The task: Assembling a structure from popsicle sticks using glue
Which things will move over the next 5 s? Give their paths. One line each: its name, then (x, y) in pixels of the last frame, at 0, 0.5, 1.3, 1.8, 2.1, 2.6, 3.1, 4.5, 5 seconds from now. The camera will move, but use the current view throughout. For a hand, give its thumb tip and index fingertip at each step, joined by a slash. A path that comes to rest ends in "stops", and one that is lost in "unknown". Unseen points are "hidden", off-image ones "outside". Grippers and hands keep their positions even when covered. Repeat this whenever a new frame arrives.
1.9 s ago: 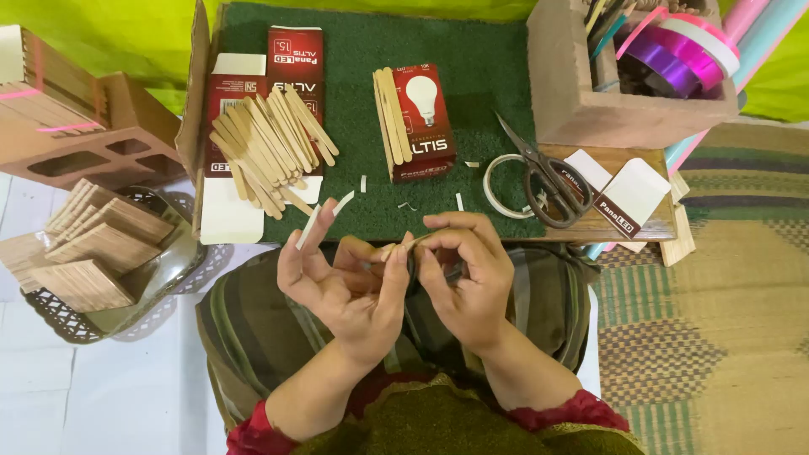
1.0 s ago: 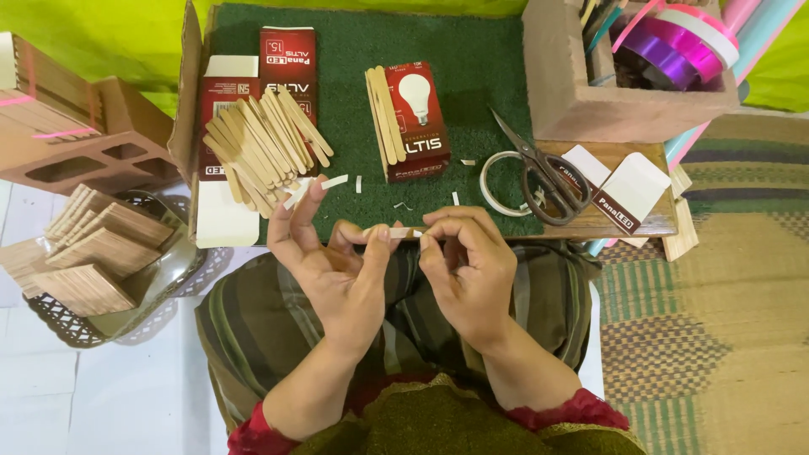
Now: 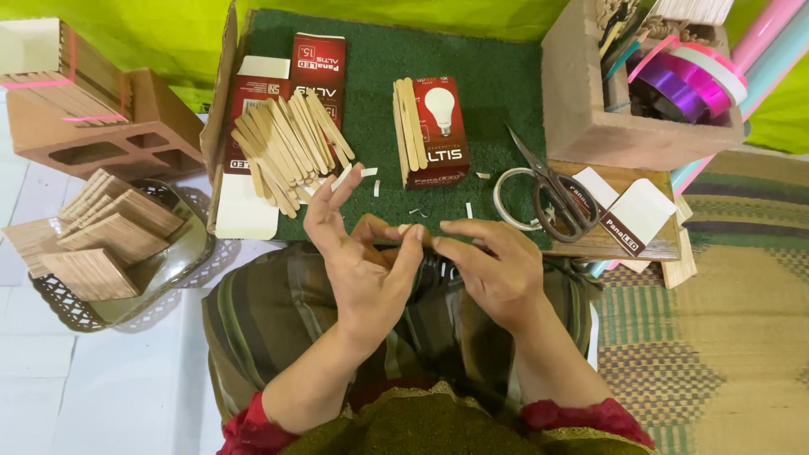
wooden popsicle stick: (432, 235) (443, 219) (451, 138) (449, 104) (449, 97) (435, 105) (429, 102) (427, 110) (427, 111)
short white tape strip: (368, 172) (365, 142) (375, 48) (381, 8) outside (407, 18) (411, 23) (414, 32) (414, 36)
long white tape strip: (340, 178) (334, 144) (346, 37) outside outside outside outside (405, 2) (405, 4)
left hand: (413, 227)/(340, 187) (409, 197)/(335, 152) (420, 108)/(345, 42) (425, 67)/outside (409, 55)/outside (415, 57)/outside (417, 64)/outside (423, 74)/(406, 3) (423, 79)/(406, 7)
right hand: (450, 243)/(437, 245) (491, 224)/(483, 234) (472, 186)/(479, 173) (460, 162)/(463, 151) (448, 159)/(449, 147) (440, 158)/(443, 144) (437, 157)/(441, 143) (435, 156)/(438, 145) (430, 159)/(435, 148)

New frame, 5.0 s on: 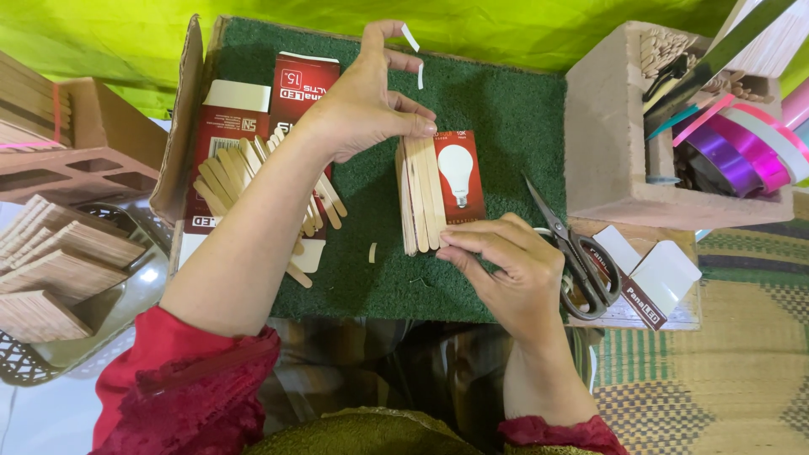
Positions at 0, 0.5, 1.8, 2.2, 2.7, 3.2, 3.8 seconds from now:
right hand: (436, 246)/(444, 238) (438, 245)/(442, 236) (451, 263)/(437, 204) (459, 255)/(429, 193) (449, 250)/(410, 180) (464, 281)/(416, 212) (445, 238)/(411, 168)

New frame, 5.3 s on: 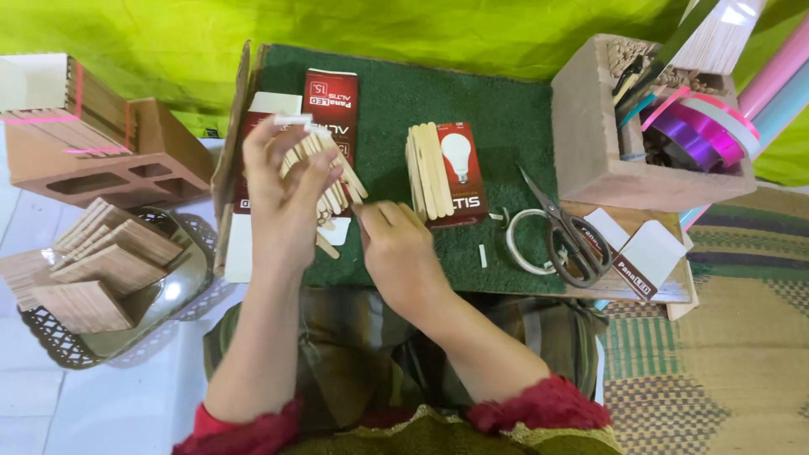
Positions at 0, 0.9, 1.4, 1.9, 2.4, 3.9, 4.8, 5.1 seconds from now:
wooden popsicle stick: hidden (319, 163) (316, 164) (327, 181) (414, 205) (500, 273) (475, 255) (477, 261)
short white tape strip: hidden hidden hidden hidden hidden (502, 278) (500, 270) (482, 270)
long white tape strip: (293, 120) (298, 187) (282, 186) (308, 178) (385, 175) (458, 213) (414, 207) (411, 209)
left hand: (320, 160)/(285, 114) (317, 219)/(286, 185) (309, 217)/(274, 185) (348, 223)/(304, 179) (431, 244)/(370, 175) (488, 308)/(446, 211) (483, 293)/(406, 210) (482, 295)/(404, 213)
right hand: (366, 216)/(358, 215) (360, 201)/(364, 199) (353, 196)/(355, 202) (373, 226)/(371, 225) (452, 259)/(453, 255) (516, 284)/(522, 294) (508, 279)/(503, 277) (490, 276)/(486, 279)

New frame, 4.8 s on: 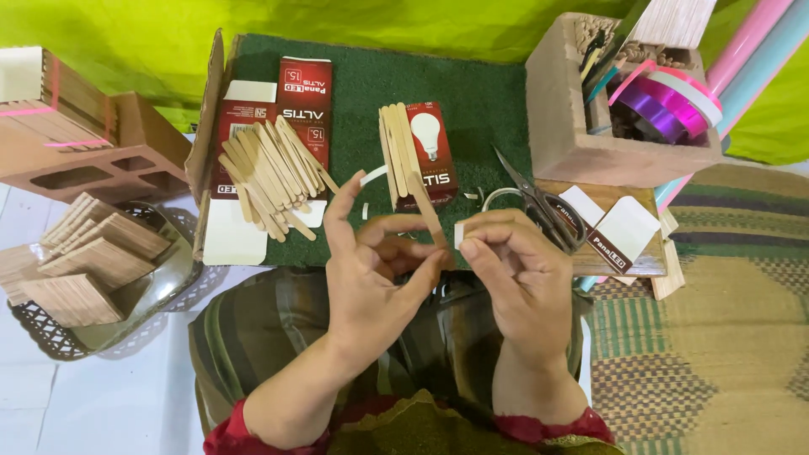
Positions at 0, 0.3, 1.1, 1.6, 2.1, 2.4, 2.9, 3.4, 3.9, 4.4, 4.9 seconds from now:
wooden popsicle stick: (430, 217) (432, 223) (431, 219) (432, 223) (429, 225) (424, 230) (420, 227) (419, 226) (402, 216) (418, 226) (416, 224)
short white tape strip: (459, 234) (443, 235) (438, 229) (436, 232) (432, 231) (428, 228) (422, 222) (423, 220) (406, 222) (420, 225) (421, 230)
long white tape strip: (373, 174) (370, 177) (382, 182) (387, 179) (383, 174) (379, 173) (369, 183) (372, 195) (355, 187) (375, 189) (374, 188)
left hand: (443, 256)/(365, 178) (442, 259)/(364, 181) (436, 257)/(375, 186) (426, 234)/(375, 180) (429, 236)/(372, 177) (425, 233)/(371, 176) (417, 229)/(361, 185) (414, 229)/(359, 191) (402, 216)/(344, 177) (420, 225)/(370, 179) (417, 224)/(368, 179)
right hand: (466, 242)/(462, 241) (450, 241)/(447, 245) (445, 234)/(444, 240) (442, 241)/(440, 245) (443, 239)/(440, 244) (436, 239)/(435, 246) (432, 234)/(427, 244) (430, 237)/(428, 246) (440, 243)/(438, 237) (425, 230)/(423, 230) (418, 243)/(423, 233)

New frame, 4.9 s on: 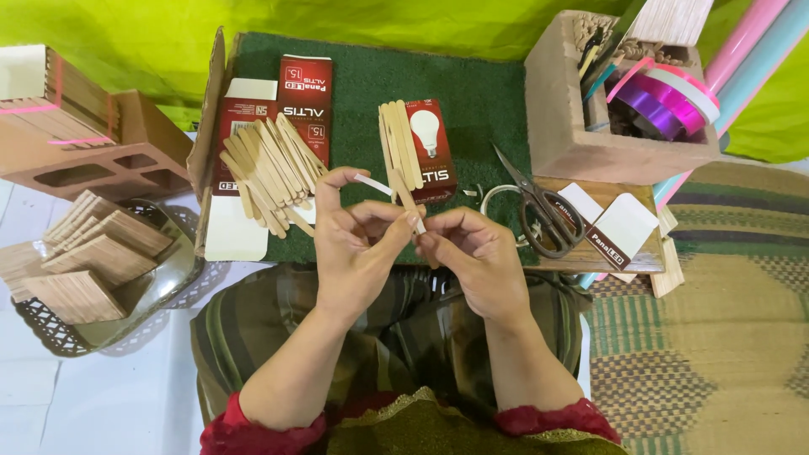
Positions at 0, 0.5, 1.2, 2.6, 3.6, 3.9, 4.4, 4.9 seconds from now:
wooden popsicle stick: (415, 219) (423, 228) (414, 230) (420, 236) (434, 241) stops
short white tape strip: (420, 225) (419, 229) (419, 235) (425, 242) hidden hidden hidden hidden
long white tape strip: (373, 183) (388, 186) (365, 196) (383, 201) (381, 215) (383, 219) (383, 229) (384, 234)
left hand: (415, 219)/(368, 174) (427, 227)/(381, 177) (409, 219)/(362, 188) (415, 231)/(382, 197) (432, 256)/(367, 211) (429, 256)/(370, 216) (426, 255)/(371, 225) (424, 258)/(371, 231)
right hand: (416, 238)/(422, 228) (430, 234)/(430, 237) (422, 245)/(426, 231) (437, 260)/(438, 245) (441, 246)/(448, 240) stops

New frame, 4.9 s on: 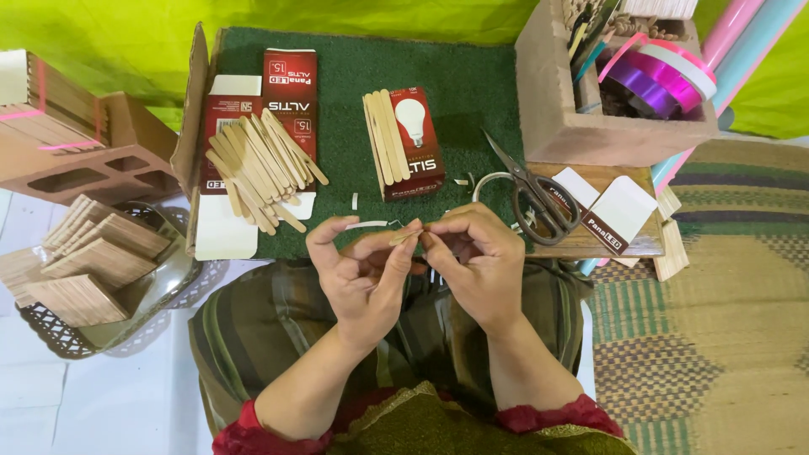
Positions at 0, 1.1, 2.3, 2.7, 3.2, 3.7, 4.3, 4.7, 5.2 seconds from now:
long white tape strip: (365, 224) (360, 228) (337, 265) (352, 239) (367, 243) (354, 238) (371, 248) (365, 242) (358, 230)
left hand: (408, 247)/(352, 221) (404, 239)/(349, 225) (406, 244)/(377, 247) (398, 245)/(344, 242) (401, 248)/(348, 248) (401, 242)/(355, 246) (408, 248)/(370, 256) (404, 247)/(353, 252) (404, 233)/(347, 234)
right hand: (423, 235)/(432, 229) (421, 233)/(429, 225) (416, 228)/(424, 234) (429, 224)/(435, 236) (415, 229)/(426, 237) (423, 226)/(429, 235) (416, 229)/(427, 241) (427, 227)/(432, 240) (439, 225)/(442, 233)

